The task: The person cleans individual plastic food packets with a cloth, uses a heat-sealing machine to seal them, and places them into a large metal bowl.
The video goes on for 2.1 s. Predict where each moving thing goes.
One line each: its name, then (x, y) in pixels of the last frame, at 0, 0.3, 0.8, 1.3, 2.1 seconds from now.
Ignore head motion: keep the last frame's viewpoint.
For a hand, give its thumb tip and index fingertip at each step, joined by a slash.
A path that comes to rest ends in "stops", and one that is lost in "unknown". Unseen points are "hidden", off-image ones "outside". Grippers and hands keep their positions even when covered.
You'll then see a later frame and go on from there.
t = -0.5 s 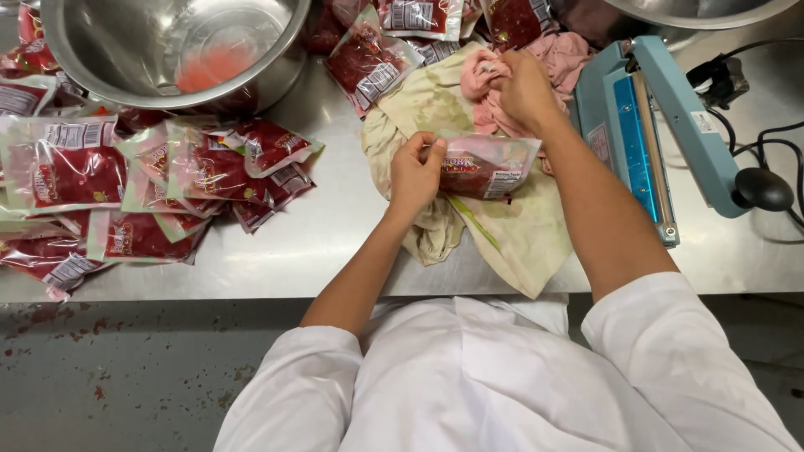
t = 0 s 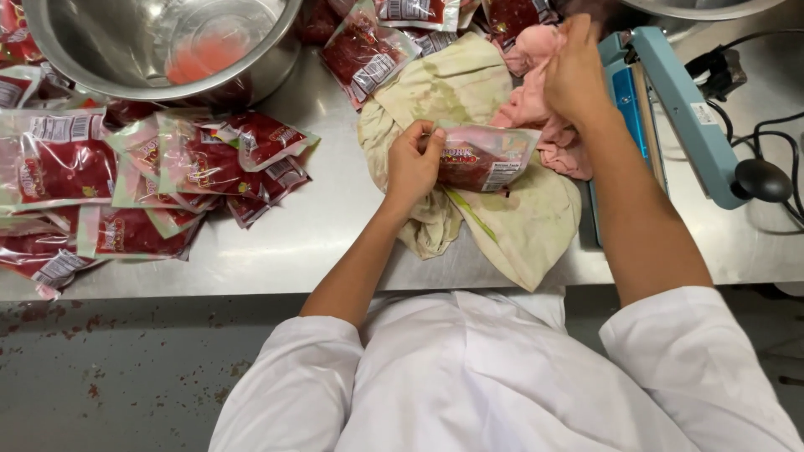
right hand: (565, 59)/(560, 35) (526, 143)/(528, 148) (530, 155)/(533, 163) (565, 97)/(559, 95) unknown

